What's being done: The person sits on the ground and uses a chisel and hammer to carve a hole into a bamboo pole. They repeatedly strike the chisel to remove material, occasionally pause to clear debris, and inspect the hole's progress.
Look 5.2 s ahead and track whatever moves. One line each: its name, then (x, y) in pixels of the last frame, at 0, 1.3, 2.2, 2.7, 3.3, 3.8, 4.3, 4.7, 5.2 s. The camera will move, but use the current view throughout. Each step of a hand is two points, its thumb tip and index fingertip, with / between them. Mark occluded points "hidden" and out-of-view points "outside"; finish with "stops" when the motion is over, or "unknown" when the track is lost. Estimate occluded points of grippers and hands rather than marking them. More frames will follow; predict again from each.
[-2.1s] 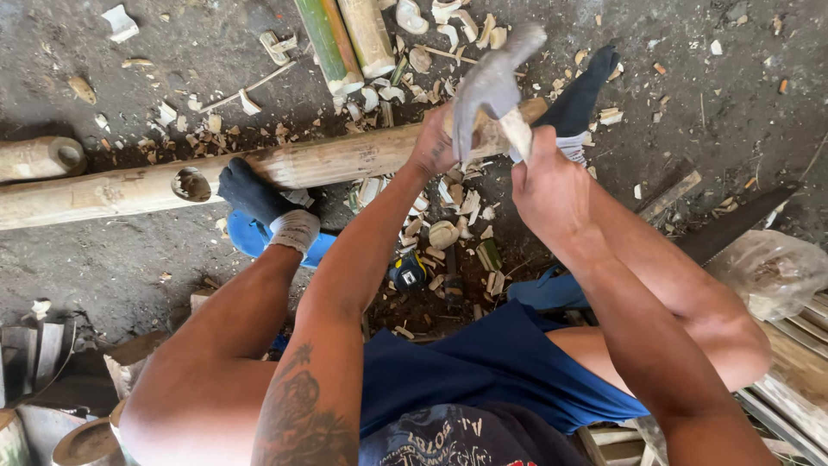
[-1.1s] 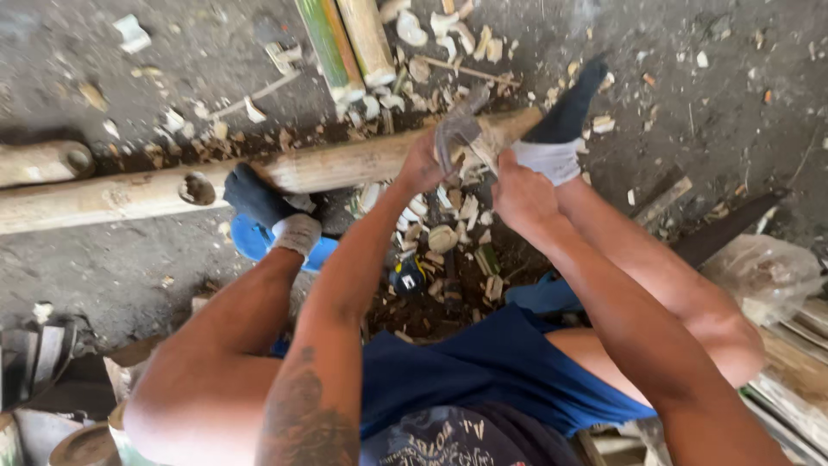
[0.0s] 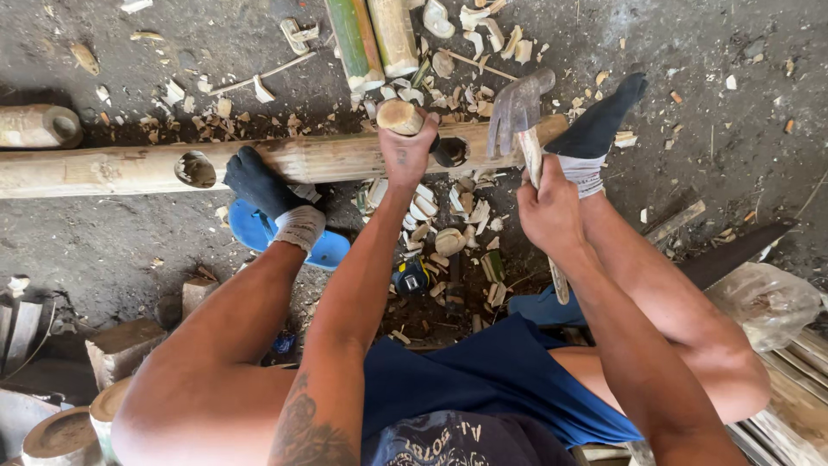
claw hammer with wooden handle: (525, 129) (470, 116) (533, 144) (537, 114) (479, 129) (487, 154) (490, 175) (532, 155) (525, 77)
chisel with wooden handle: (405, 126) (450, 149) (451, 105) (455, 117) hidden hidden hidden (455, 81) (440, 111)
left hand: (433, 117)/(418, 115) (475, 147)/(461, 135) (482, 108)/(464, 84) (483, 112)/(472, 96) (476, 143)/(470, 124) (478, 164)/(472, 141) (477, 183)/(477, 161) (476, 84)/(455, 62) (470, 112)/(453, 95)
right hand: (530, 184)/(531, 173) (521, 167)/(524, 143) (541, 191)/(546, 180) (549, 170)/(556, 154) (520, 165)/(528, 153) (522, 191)/(534, 176) (518, 216)/(525, 195) (535, 192)/(549, 174) (538, 129)/(546, 106)

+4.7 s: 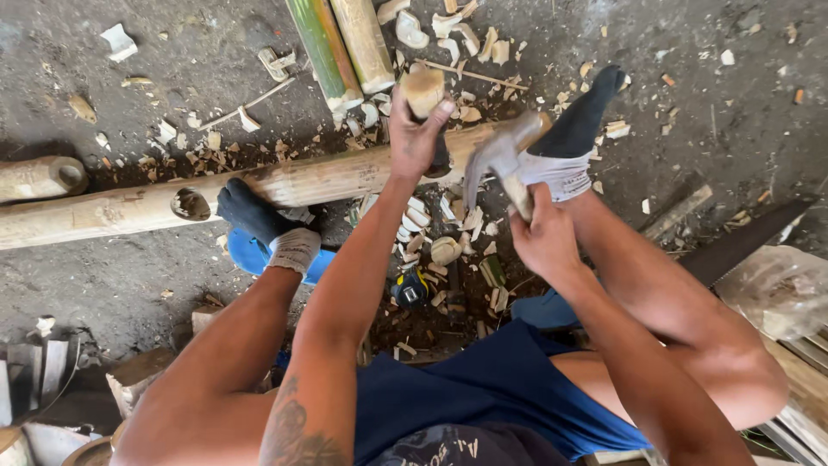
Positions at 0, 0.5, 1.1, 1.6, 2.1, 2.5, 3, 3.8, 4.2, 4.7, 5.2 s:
claw hammer with wooden handle: (508, 171) (490, 97) (435, 160) (441, 174) (469, 148) (464, 189) (483, 211) (524, 240) (500, 224) (551, 275) (510, 186)
chisel with wooden handle: (426, 104) (415, 133) (425, 164) (432, 188) (417, 121) (430, 154) (447, 197) (462, 213) (453, 192) (445, 181) (464, 193)
left hand: (447, 105)/(424, 85) (445, 132)/(427, 116) (455, 165)/(446, 154) (454, 172)/(438, 143) (435, 129)/(434, 123) (465, 181)/(461, 166) (450, 179)/(448, 165) (463, 241)/(486, 207) (465, 223)/(471, 183) (453, 212)/(459, 172) (466, 217)/(479, 183)
right hand: (514, 208)/(527, 189) (507, 148)/(513, 124) (475, 190)/(480, 165) (473, 198)/(477, 161) (493, 198)/(502, 173) (496, 216)/(502, 195) (507, 238)/(512, 219) (518, 258)/(533, 241) (500, 241)/(509, 237) (477, 218)/(488, 212) (513, 212)/(517, 212)

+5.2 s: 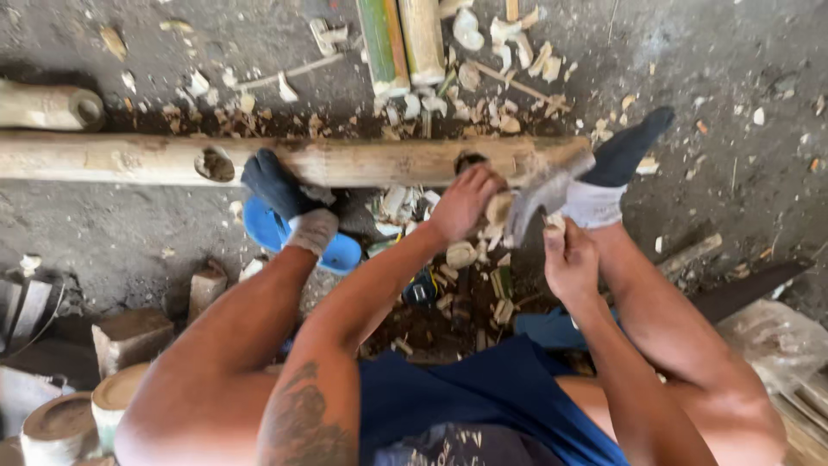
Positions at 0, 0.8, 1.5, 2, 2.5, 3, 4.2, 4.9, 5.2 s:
claw hammer with wooden handle: (550, 202) (532, 240) (502, 174) (588, 190) (596, 196) (544, 261) (511, 235) (499, 246) (528, 265)
chisel with wooden handle: (492, 201) (467, 210) (466, 198) (510, 185) (513, 170) (492, 231) (468, 205) (483, 202) (505, 185)
left hand: (489, 225)/(509, 193) (467, 229)/(487, 205) (494, 220)/(495, 181) (531, 181)/(511, 158) (510, 177)/(518, 156) (477, 250)/(513, 235) (453, 221)/(485, 208) (487, 224)/(507, 196) (504, 209)/(520, 171)
right hand: (551, 229)/(551, 229) (531, 260)/(542, 261) (515, 204)/(521, 194) (588, 224)/(575, 217) (590, 229)/(578, 232) (550, 288)/(562, 287) (520, 266)/(535, 260) (507, 271)/(533, 268) (520, 262)/(536, 245)

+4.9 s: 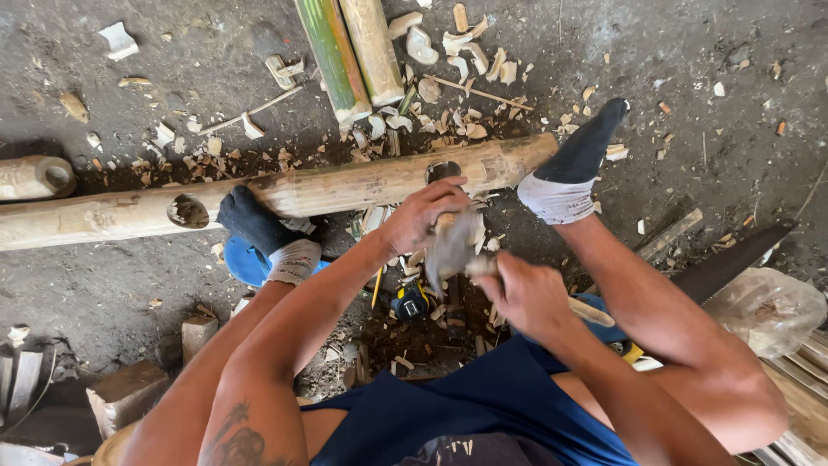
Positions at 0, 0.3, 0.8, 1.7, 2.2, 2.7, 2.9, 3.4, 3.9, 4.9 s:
claw hammer with wooden handle: (463, 256) (489, 272) (500, 183) (549, 209) (526, 235) (581, 286) (494, 196) (507, 203) (514, 234) (459, 303)
chisel with wooden handle: (446, 214) (464, 195) (471, 203) (483, 215) (486, 204) (482, 196) (465, 180) (455, 205) (438, 229) (429, 221)
left hand: (454, 235)/(467, 206) (468, 218)/(477, 181) (477, 205)/(488, 160) (490, 237)/(516, 218) (487, 227)/(508, 196) (481, 218)/(500, 183) (470, 207)/(489, 163) (451, 227)/(475, 211) (424, 240)/(457, 228) (429, 225)/(446, 211)
right hand: (474, 280)/(499, 273) (480, 270)/(495, 252) (511, 217)/(521, 200) (544, 238)/(543, 238) (524, 260)/(526, 263) (528, 254)/(523, 243) (500, 221)/(504, 216) (516, 234)/(519, 233) (518, 260)/(530, 271) (450, 298)/(477, 287)

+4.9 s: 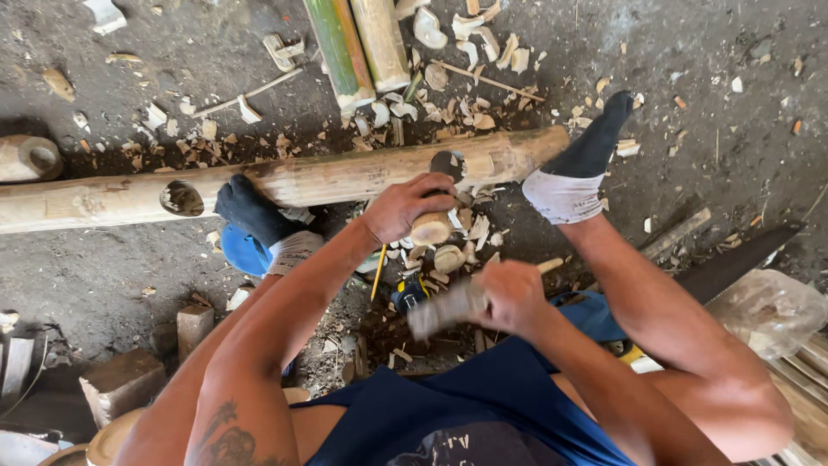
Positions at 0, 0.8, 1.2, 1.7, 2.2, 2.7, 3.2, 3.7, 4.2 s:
claw hammer with wooden handle: (463, 300) (462, 184) (510, 231) (479, 264) (472, 248) (494, 212) (464, 198) (532, 190) (683, 242)
chisel with wooden handle: (433, 214) (444, 222) (449, 225) (454, 209) (462, 198) (446, 220) (442, 165) (424, 152) (435, 196)
left hand: (433, 218)/(451, 204) (454, 204)/(469, 172) (440, 226)/(468, 219) (441, 215)/(473, 202) (450, 205)/(482, 184) (436, 222)/(462, 211) (452, 184)/(463, 160) (448, 178)/(435, 135) (439, 211)/(432, 178)
right hand: (454, 296)/(482, 284) (482, 225)/(493, 220) (517, 254)/(529, 259) (484, 274)/(505, 269) (488, 263)/(497, 254) (504, 253)/(519, 245) (482, 229)/(496, 230) (522, 220)/(533, 219) (628, 236)/(670, 225)

